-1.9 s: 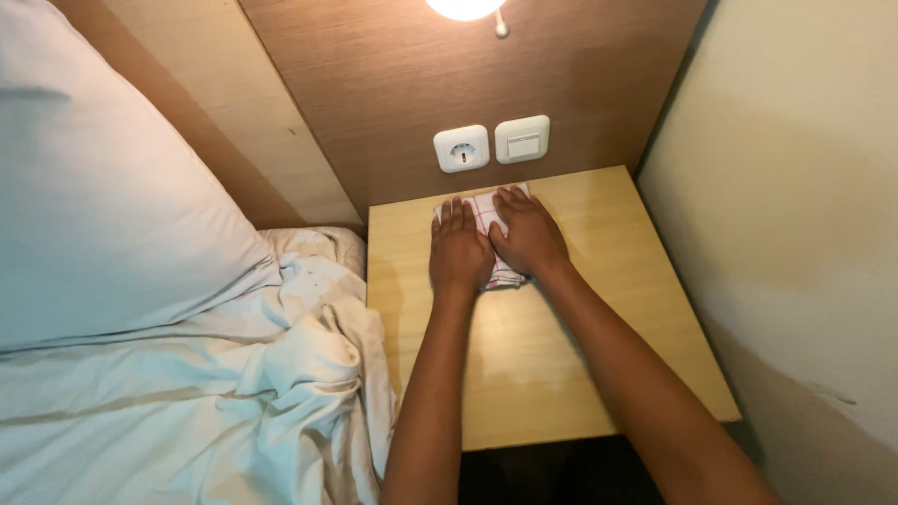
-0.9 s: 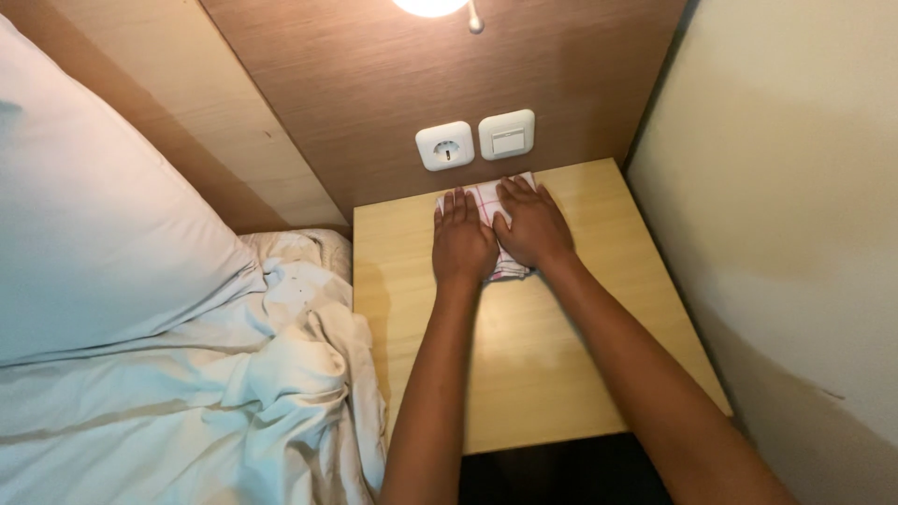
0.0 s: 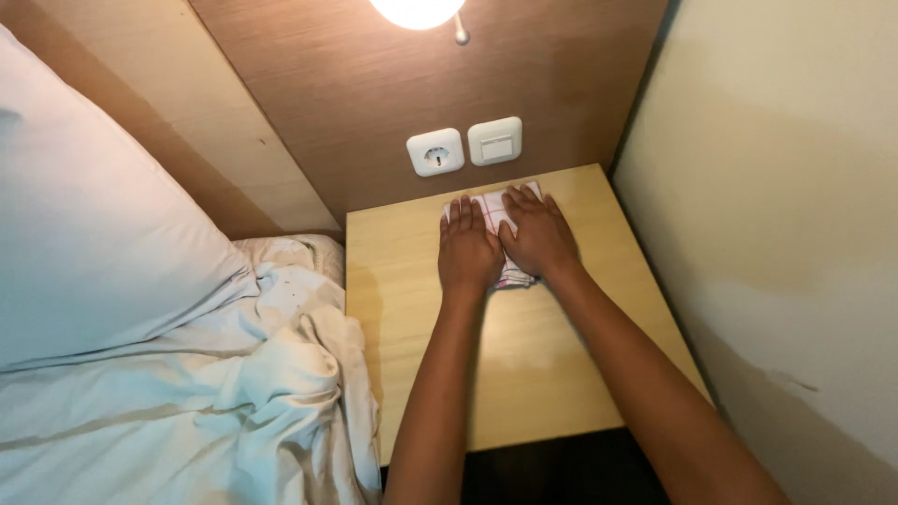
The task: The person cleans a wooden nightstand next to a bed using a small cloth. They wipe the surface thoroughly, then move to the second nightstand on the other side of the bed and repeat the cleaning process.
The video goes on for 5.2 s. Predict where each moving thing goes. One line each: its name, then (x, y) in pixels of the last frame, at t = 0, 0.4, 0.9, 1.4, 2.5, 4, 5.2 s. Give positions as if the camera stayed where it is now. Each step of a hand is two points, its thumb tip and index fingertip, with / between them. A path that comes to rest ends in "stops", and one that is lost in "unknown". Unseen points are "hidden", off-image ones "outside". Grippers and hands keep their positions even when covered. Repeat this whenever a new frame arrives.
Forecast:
white cloth with pink checks: (497, 237) (503, 237) (509, 244) (514, 232) (520, 224) (537, 233) (547, 215)
left hand: (489, 228)/(472, 199) (497, 230)/(477, 201) (504, 238)/(485, 209) (509, 223)/(489, 195) (518, 215)/(497, 188) (536, 225)/(515, 196) (545, 210)/(525, 182)
right hand: (503, 224)/(507, 193) (509, 227)/(514, 194) (517, 234)/(521, 202) (521, 220)/(524, 188) (527, 212)/(530, 183) (547, 222)/(551, 192) (556, 205)/(560, 177)

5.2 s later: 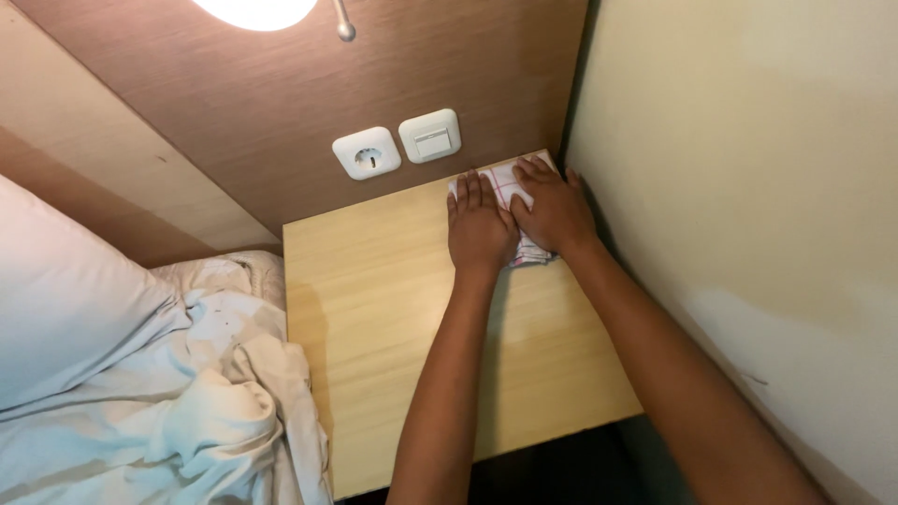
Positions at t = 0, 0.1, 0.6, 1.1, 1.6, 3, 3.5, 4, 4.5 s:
white cloth with pink checks: (507, 212) (508, 216) (513, 211) (520, 221) (530, 269) (441, 393) (425, 409) (459, 416) (503, 405)
left hand: (503, 206)/(481, 177) (503, 208)/(481, 178) (510, 203)/(487, 173) (517, 218)/(493, 185) (525, 261)/(500, 222) (426, 387)/(400, 344) (414, 395)/(386, 354) (449, 406)/(420, 363) (494, 395)/(467, 348)
right hand: (515, 200)/(517, 169) (517, 202)/(519, 171) (521, 197)/(525, 166) (529, 209)/(533, 175) (541, 255)/(545, 215) (440, 404)/(445, 338) (424, 413)/(430, 347) (461, 420)/(469, 358) (509, 412)/(516, 347)

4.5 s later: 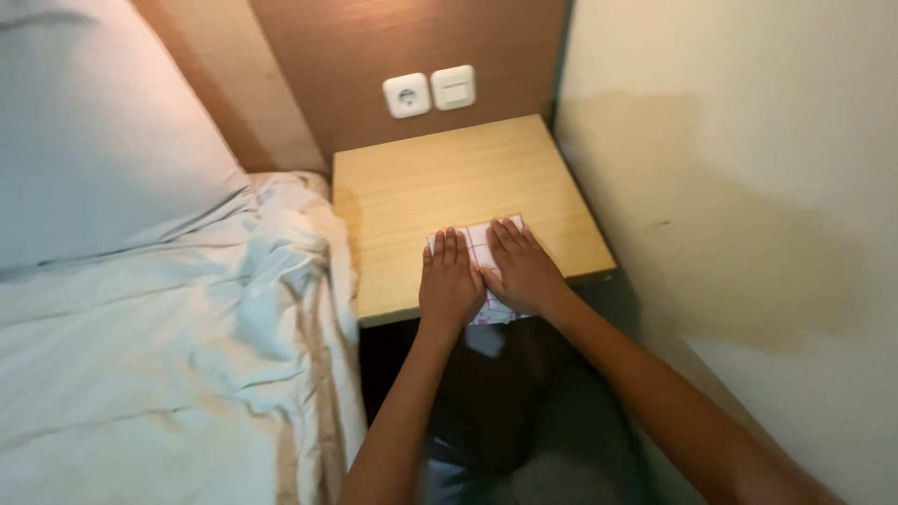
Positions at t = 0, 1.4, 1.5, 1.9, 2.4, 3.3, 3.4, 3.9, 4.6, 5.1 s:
white cloth with pink checks: (480, 272) (542, 260) (544, 261) (512, 264) (491, 269) (424, 281) (411, 282) (402, 266) (406, 250) (399, 232)
left hand: (474, 266)/(457, 233) (543, 253)/(521, 219) (546, 252)/(524, 219) (508, 256)/(489, 223) (484, 260)/(467, 228) (417, 274)/(399, 244) (403, 275)/(385, 247) (395, 259)/(377, 232) (399, 245)/(381, 219) (396, 228)/(379, 202)
right hand: (483, 272)/(492, 229) (546, 257)/(557, 218) (551, 257)/(561, 218) (515, 261)/(525, 221) (493, 265)/(502, 226) (425, 279)/(433, 237) (412, 278)/(420, 238) (402, 264)/(406, 223) (402, 245)/(408, 206) (398, 227)/(403, 191)

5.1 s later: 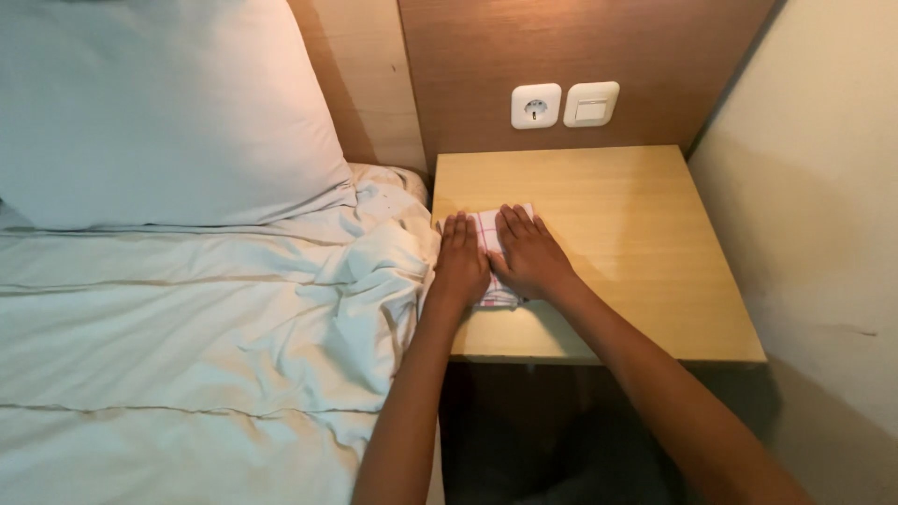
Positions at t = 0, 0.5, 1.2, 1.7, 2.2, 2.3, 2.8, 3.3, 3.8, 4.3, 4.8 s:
white cloth with pink checks: (487, 257) (489, 240) (489, 229) (487, 234) (482, 223) (482, 226) (486, 219) (487, 223) stops
left hand: (483, 251)/(469, 219) (483, 235)/(471, 205) (483, 223)/(471, 194) (480, 227)/(469, 198) (476, 218)/(464, 192) (477, 220)/(465, 193) (478, 212)/(468, 184) (480, 217)/(469, 190) (482, 216)/(472, 189) (486, 214)/(474, 187) (490, 219)/(478, 191)
right hand: (490, 255)/(501, 215) (491, 239)/(503, 200) (490, 227)/(502, 190) (488, 231)/(500, 194) (484, 221)/(495, 183) (484, 225)/(496, 188) (486, 216)/(497, 180) (488, 221)/(501, 185) (491, 221)/(505, 185) (494, 218)/(505, 183) (499, 221)/(510, 183)

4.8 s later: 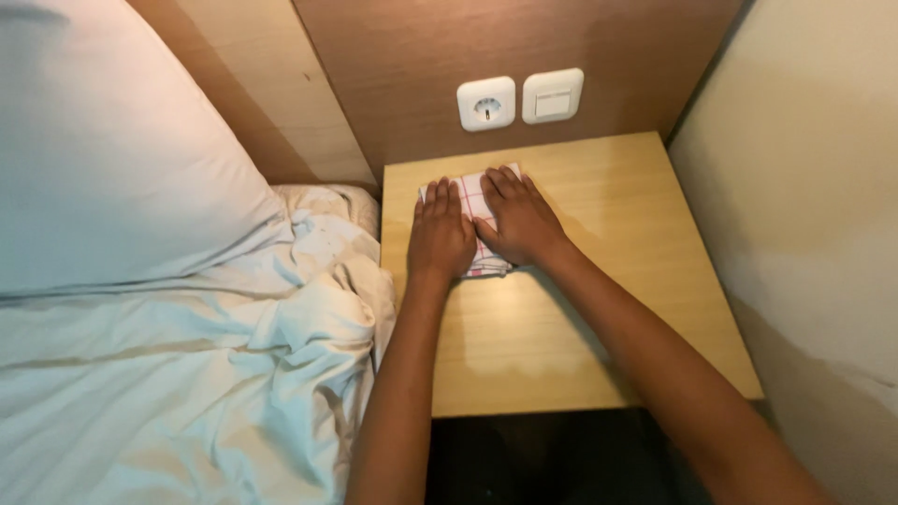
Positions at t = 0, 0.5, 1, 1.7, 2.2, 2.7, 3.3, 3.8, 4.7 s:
white cloth with pink checks: (473, 223) (479, 223) (485, 213) (491, 213) (497, 220) (499, 215) (511, 212) (516, 211) (530, 210)
left hand: (468, 218)/(452, 186) (472, 218)/(457, 186) (477, 210)/(462, 177) (482, 208)/(468, 175) (488, 214)/(475, 181) (491, 211)/(477, 178) (501, 207)/(487, 174) (507, 207)/(494, 173) (521, 202)/(506, 169)
right hand: (477, 222)/(487, 176) (480, 223)/(492, 179) (486, 215)/(496, 171) (491, 212)/(501, 170) (499, 219)/(509, 178) (502, 213)/(514, 171) (512, 210)/(524, 168) (520, 212)/(532, 171) (533, 205)/(543, 164)

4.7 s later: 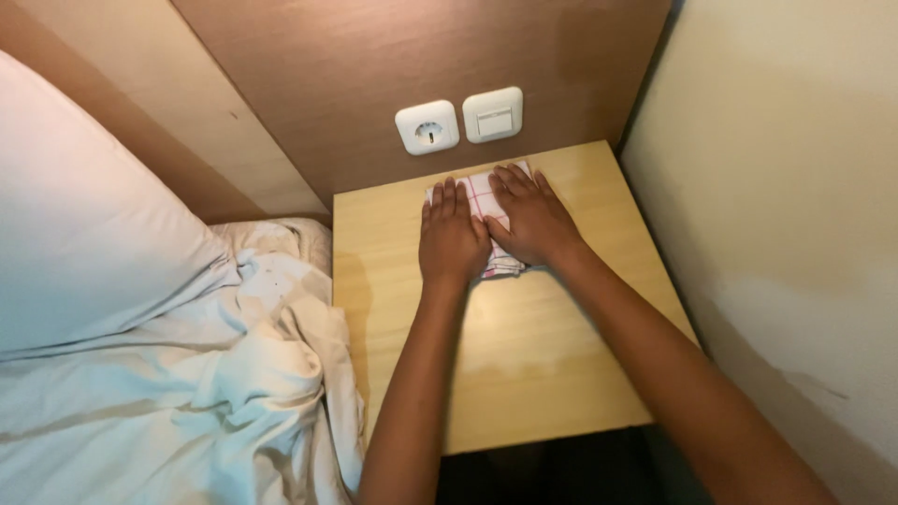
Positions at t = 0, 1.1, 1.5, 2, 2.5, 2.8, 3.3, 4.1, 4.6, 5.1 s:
white cloth with pink checks: (485, 222) (511, 210) (517, 218) (522, 211) (525, 205) (530, 208) (535, 203) (545, 200) (551, 204) (553, 198)
left hand: (475, 214)/(457, 180) (504, 204)/(486, 171) (509, 210)/(492, 175) (514, 203)/(497, 170) (518, 200)/(501, 166) (524, 204)/(507, 171) (529, 199)/(511, 165) (540, 193)/(520, 159) (545, 195)/(525, 162) (547, 194)/(527, 161)
right hand: (487, 217)/(494, 173) (514, 208)/(525, 164) (520, 214)/(528, 170) (526, 207)/(536, 164) (531, 202)/(540, 158) (535, 207)/(545, 164) (540, 201)/(548, 159) (550, 197)/(557, 155) (555, 200)/(564, 157) (558, 197)/(566, 155)

